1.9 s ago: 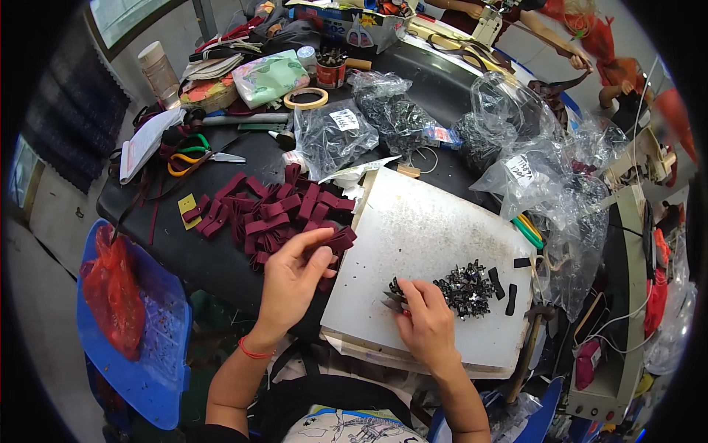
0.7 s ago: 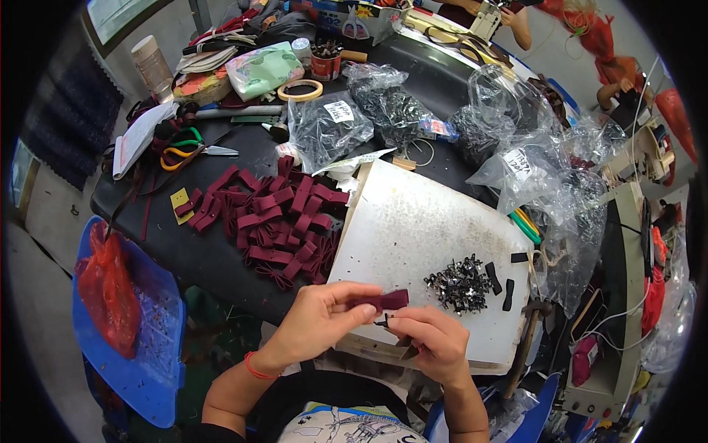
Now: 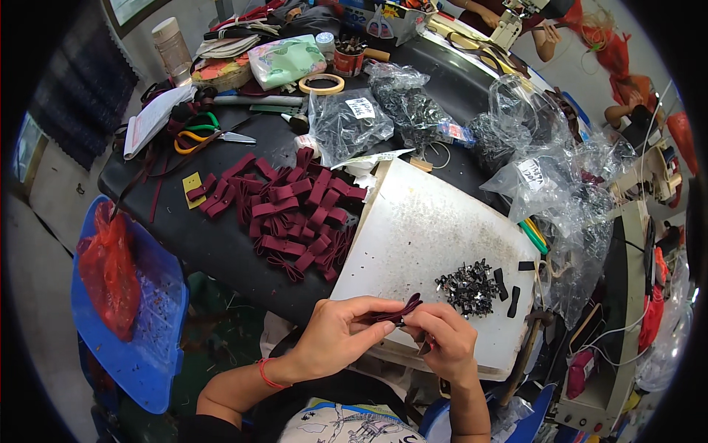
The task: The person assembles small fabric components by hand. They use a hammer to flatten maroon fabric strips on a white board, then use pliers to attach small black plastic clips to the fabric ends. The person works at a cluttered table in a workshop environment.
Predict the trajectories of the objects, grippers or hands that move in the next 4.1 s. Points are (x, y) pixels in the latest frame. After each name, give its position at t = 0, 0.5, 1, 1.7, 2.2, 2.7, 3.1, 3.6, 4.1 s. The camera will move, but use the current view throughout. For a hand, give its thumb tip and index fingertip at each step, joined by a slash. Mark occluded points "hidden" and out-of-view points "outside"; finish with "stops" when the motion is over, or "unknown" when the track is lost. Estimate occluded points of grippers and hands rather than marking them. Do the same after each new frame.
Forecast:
red-handled thread snips: (428, 342) (444, 309) (447, 304) (405, 317) (408, 319) (430, 309) (446, 301) (425, 291) (435, 307)
left hand: (390, 325)/(400, 304) (394, 335)/(404, 313) (385, 312)/(396, 306) (380, 312)/(390, 296) (380, 310)/(387, 296) (382, 321)/(387, 304) (386, 315)/(399, 299) (397, 275)/(409, 266) (355, 370)/(363, 366)
right hand: (409, 326)/(409, 318) (405, 329)/(409, 315) (418, 310)/(411, 300) (404, 323)/(413, 313) (400, 324)/(410, 312) (404, 326)/(408, 325) (418, 302)/(411, 293) (406, 283)/(409, 278) (416, 292)/(413, 295)

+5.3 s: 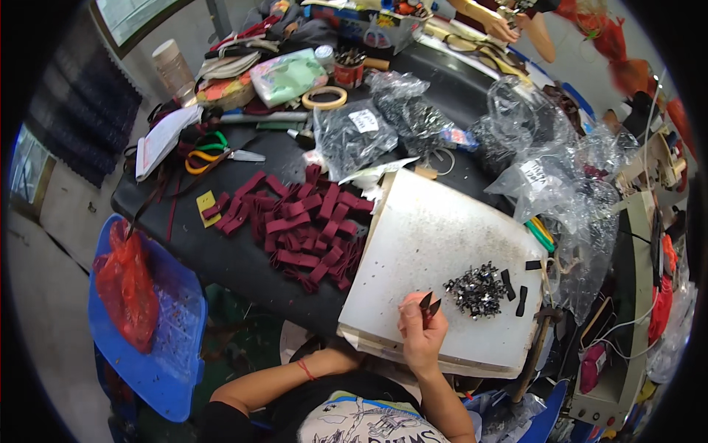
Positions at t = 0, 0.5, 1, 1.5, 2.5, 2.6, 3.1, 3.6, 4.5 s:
red-handled thread snips: (427, 313) (418, 326) (472, 276) (439, 329) (424, 317) (417, 316) (429, 358) (449, 341) (422, 344)
small black clip: hidden hidden hidden (428, 297) (414, 295) (406, 297) (407, 328) (411, 330) (399, 327)
left hand: (372, 347)/(378, 337) (219, 216)/(207, 200) (312, 262)/(312, 239) (417, 297)/(429, 292) (340, 234)/(332, 228) (333, 232)/(327, 222) (398, 310)/(406, 297) (402, 324)/(416, 309) (395, 320)/(403, 309)
right hand: (408, 302)/(404, 307) (414, 312)/(415, 304) (476, 283)/(477, 273) (432, 322)/(431, 301) (429, 313)/(419, 288) (426, 312)/(414, 289) (429, 345)/(418, 326) (423, 333)/(421, 324) (416, 334)/(405, 321)

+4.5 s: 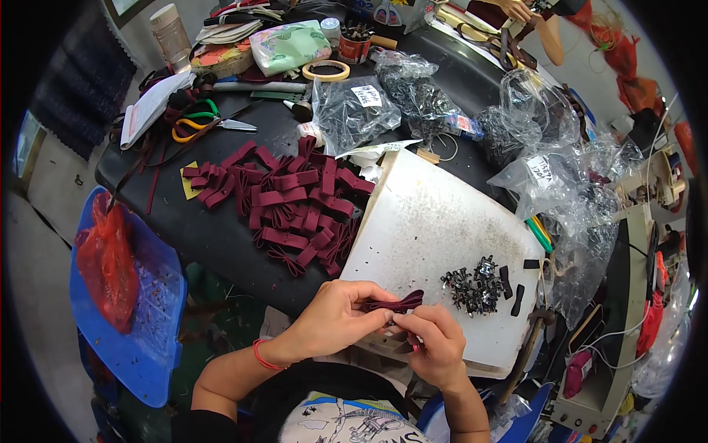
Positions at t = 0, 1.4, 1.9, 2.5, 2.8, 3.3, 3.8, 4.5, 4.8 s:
red-handled thread snips: (415, 341) (436, 333) (433, 331) (423, 306) (426, 302) (407, 339) (422, 305) (406, 303) (410, 302)
maroon ribbon bow: (394, 303) (391, 308) (392, 316) (389, 321) (387, 318) (381, 328) (383, 314) (375, 318) (377, 318)
small black clip: (391, 321) (398, 337) (397, 327) (391, 325) (390, 323) (385, 322) (380, 320) stops
left hand: (386, 313)/(395, 301) (381, 319)/(393, 306) (384, 326)/(397, 313) (388, 333)/(387, 311) (384, 329)/(388, 314) (373, 325)/(381, 331) (371, 323)/(376, 317) (360, 318)/(368, 323) (362, 317)/(372, 317)
right hand: (407, 329)/(398, 315) (415, 336)/(410, 320) (415, 334)/(407, 316) (394, 324)/(398, 310) (393, 326)/(400, 307) (397, 342)/(383, 321) (389, 323)/(395, 301) (390, 319)/(380, 312) (393, 318)/(386, 311)

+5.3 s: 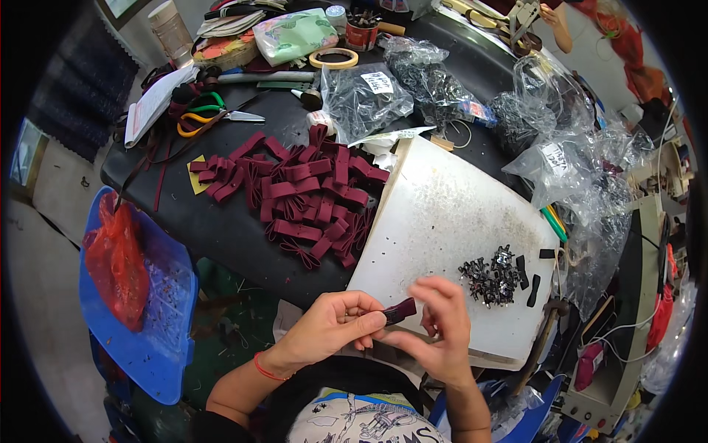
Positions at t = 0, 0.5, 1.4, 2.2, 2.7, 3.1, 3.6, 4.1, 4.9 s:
red-handled thread snips: (431, 322) (425, 369) (408, 323) (402, 322) (398, 320) (420, 307) (450, 288) (421, 333) (467, 308)
maroon ribbon bow: (396, 312) (395, 350) (389, 309) (384, 304) (386, 305) (381, 314) (401, 303) (396, 323) (412, 283)
small black clip: (393, 316) hidden hidden hidden hidden hidden (405, 303) (407, 296) (412, 283)
left hand: (381, 317)/(388, 318) (390, 357)/(393, 359) (380, 313)/(389, 296) (376, 309)/(384, 293) (375, 308)/(382, 291) (382, 318)/(387, 302) (398, 313)/(406, 286) (389, 313)/(393, 286) (367, 284)/(375, 269)
right hand: (393, 327)/(404, 293) (411, 365)/(393, 348) (405, 334)/(418, 312) (397, 330)/(410, 312) (403, 316)/(412, 314) (401, 322)/(413, 326) (421, 293)/(414, 287) (421, 336)/(403, 309) (444, 300)/(449, 279)

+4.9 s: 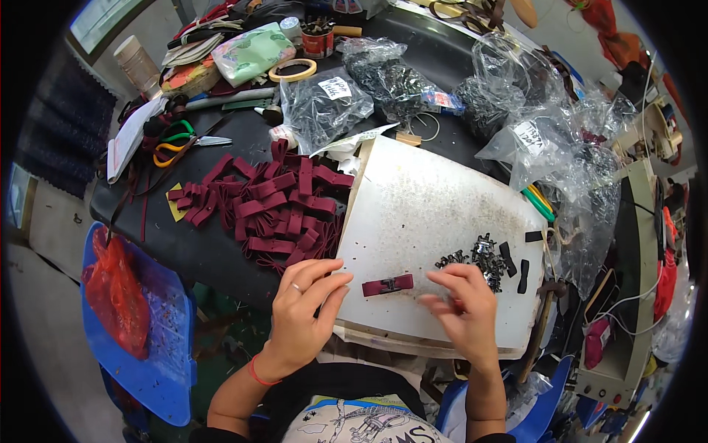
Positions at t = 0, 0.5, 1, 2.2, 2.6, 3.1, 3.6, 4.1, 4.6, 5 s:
red-handled thread snips: (451, 303) (418, 306) (402, 302) (470, 287) (455, 288) (433, 290) (383, 323) (418, 300) (422, 302) (439, 340)
maroon ribbon bow: (388, 285) (387, 286) (379, 290) (318, 248) (190, 191) stops
maroon ribbon bow: hidden hidden hidden hidden hidden hidden hidden hidden (297, 237) (387, 298)
small black clip: hidden hidden hidden hidden (494, 246) (404, 280) (402, 278) (400, 276) (394, 283) (393, 316)
left hand: (344, 290)/(348, 274) (364, 300)/(372, 285) (357, 315)/(366, 298) (303, 252)/(301, 233) (242, 216)/(234, 200) (395, 289)/(403, 276) (375, 307)/(377, 315) (322, 263)/(321, 256) (307, 245)/(307, 230) (378, 307)/(391, 287)
right hand: (427, 297)/(428, 275) (408, 306)/(401, 280) (412, 301)/(387, 280) (473, 291)/(472, 257) (499, 256)/(499, 248) (412, 286)/(415, 288) (395, 321)/(391, 295) (418, 293)/(408, 267) (418, 298)/(400, 281) (418, 324)/(400, 313)

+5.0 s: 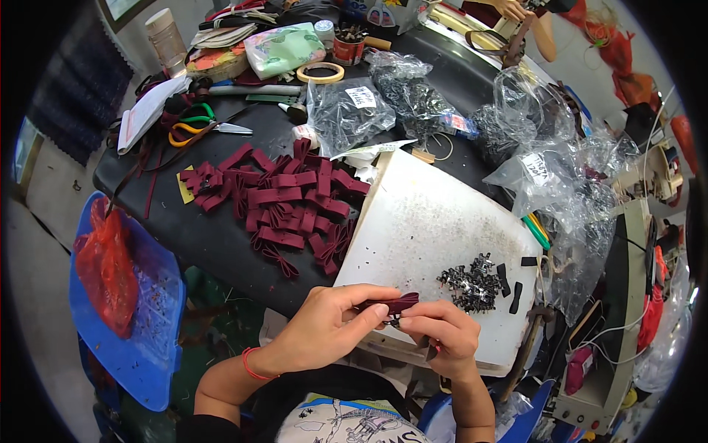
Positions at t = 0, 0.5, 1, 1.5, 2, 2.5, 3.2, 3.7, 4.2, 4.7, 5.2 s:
red-handled thread snips: (434, 347) (430, 333) (434, 300) (435, 302) (425, 295) (420, 299) (409, 313) (406, 312) (402, 307) (391, 308) (547, 300)
maroon ribbon bow: (389, 303) (389, 304) (388, 304) (388, 307) (383, 302) (380, 307) (374, 310) (381, 305) (378, 301) (193, 187) (393, 298)
small black clip: (393, 321) (393, 313) (391, 311) (386, 314) (380, 308) (373, 311) hidden hidden hidden hidden hidden
left hand: (381, 311)/(393, 293) (384, 320)/(394, 295) (378, 314)/(388, 294) (376, 322)/(382, 300) (368, 311)/(374, 294) (347, 284)/(375, 300) (366, 314)/(371, 306) (371, 316)/(376, 308) (366, 307)/(371, 301) (207, 191)/(206, 188) (380, 305)/(382, 291)
right hand: (414, 331)/(401, 318) (410, 321)/(400, 308) (393, 313)/(399, 291) (392, 312)/(393, 303) (401, 299)/(387, 296) (383, 313)/(383, 296) (380, 315)/(384, 305) (376, 311)/(384, 306) (380, 303)/(383, 305) (361, 301)/(366, 281) (536, 291)/(539, 294)

